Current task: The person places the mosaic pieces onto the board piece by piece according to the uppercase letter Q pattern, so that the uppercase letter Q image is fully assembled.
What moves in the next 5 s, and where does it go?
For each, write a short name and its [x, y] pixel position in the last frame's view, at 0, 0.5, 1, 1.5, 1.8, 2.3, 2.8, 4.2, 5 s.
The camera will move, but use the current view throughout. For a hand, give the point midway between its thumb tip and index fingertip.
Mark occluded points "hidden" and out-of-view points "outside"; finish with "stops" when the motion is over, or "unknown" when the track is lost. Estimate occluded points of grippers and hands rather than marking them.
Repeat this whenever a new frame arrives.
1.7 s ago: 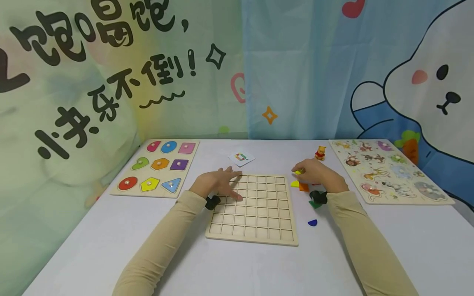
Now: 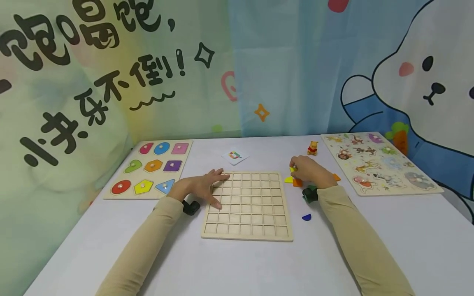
yellow mosaic piece: [292, 170] [292, 170] [293, 170] [294, 170] [294, 169] [279, 168] [260, 181] [260, 184] [260, 185]
right hand: [296, 171] [295, 171] [296, 172] [296, 172] [296, 169] [283, 166] [264, 179] stops

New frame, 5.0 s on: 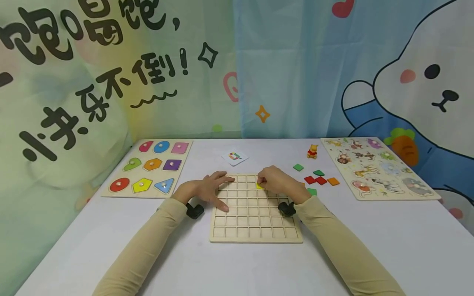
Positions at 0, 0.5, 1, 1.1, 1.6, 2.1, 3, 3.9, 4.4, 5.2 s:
red square mosaic piece: [310, 180] [310, 180] [310, 180] [310, 180] [310, 180] [310, 180] [306, 179] [301, 174] [279, 172] [257, 181]
right hand: [264, 184] [266, 184] [265, 184] [265, 184] [270, 177] [297, 168] [310, 180] [303, 173] [280, 171] [260, 179]

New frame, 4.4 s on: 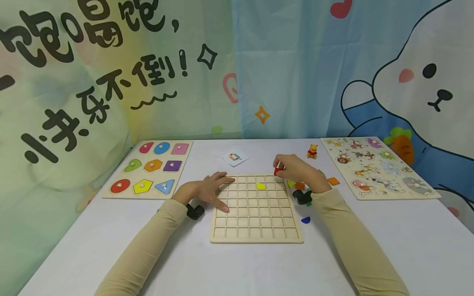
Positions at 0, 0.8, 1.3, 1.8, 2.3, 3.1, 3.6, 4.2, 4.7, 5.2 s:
red square mosaic piece: [278, 172] [257, 181] [253, 184] stops
right hand: [280, 171] [260, 179] [257, 182] [256, 184] [256, 185] [256, 185] [258, 185] [278, 169] [293, 178] [293, 183]

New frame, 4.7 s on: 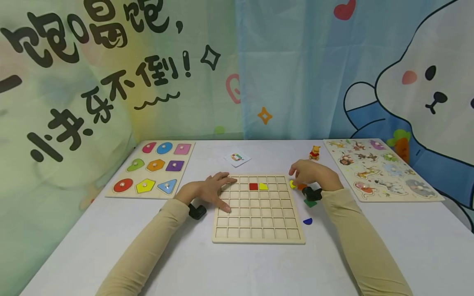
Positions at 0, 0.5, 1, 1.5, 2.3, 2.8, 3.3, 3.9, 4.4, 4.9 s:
yellow mosaic piece: [293, 185] [292, 184] [292, 183] [292, 182] [281, 182] [255, 182] [247, 182] [244, 185] stops
right hand: [295, 179] [295, 184] [294, 183] [296, 184] [285, 182] [261, 180] [253, 180] [249, 183] stops

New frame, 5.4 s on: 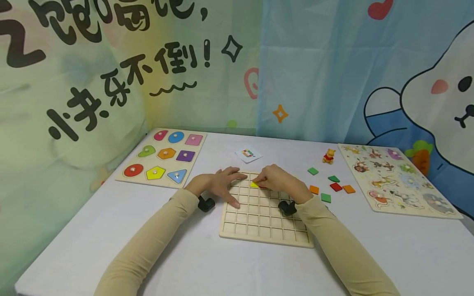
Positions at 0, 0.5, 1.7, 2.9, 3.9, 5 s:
green square mosaic piece: [313, 171] [313, 171] [313, 171] [313, 171] [311, 176] [292, 179]
right hand: [260, 182] [262, 186] [298, 175] [312, 176] [312, 178] [292, 176]

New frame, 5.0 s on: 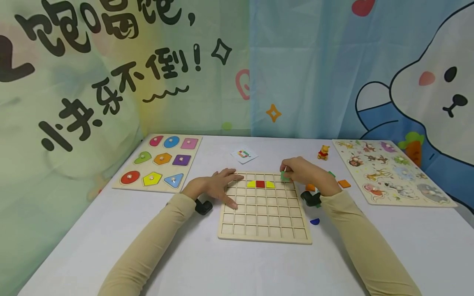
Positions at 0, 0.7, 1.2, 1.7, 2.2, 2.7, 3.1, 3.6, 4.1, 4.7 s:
green square mosaic piece: [286, 177] [274, 188] [271, 192] stops
right hand: [287, 174] [279, 186] [276, 189] [276, 189] [276, 190] [275, 190] [276, 191] [276, 191] [275, 189] [279, 186]

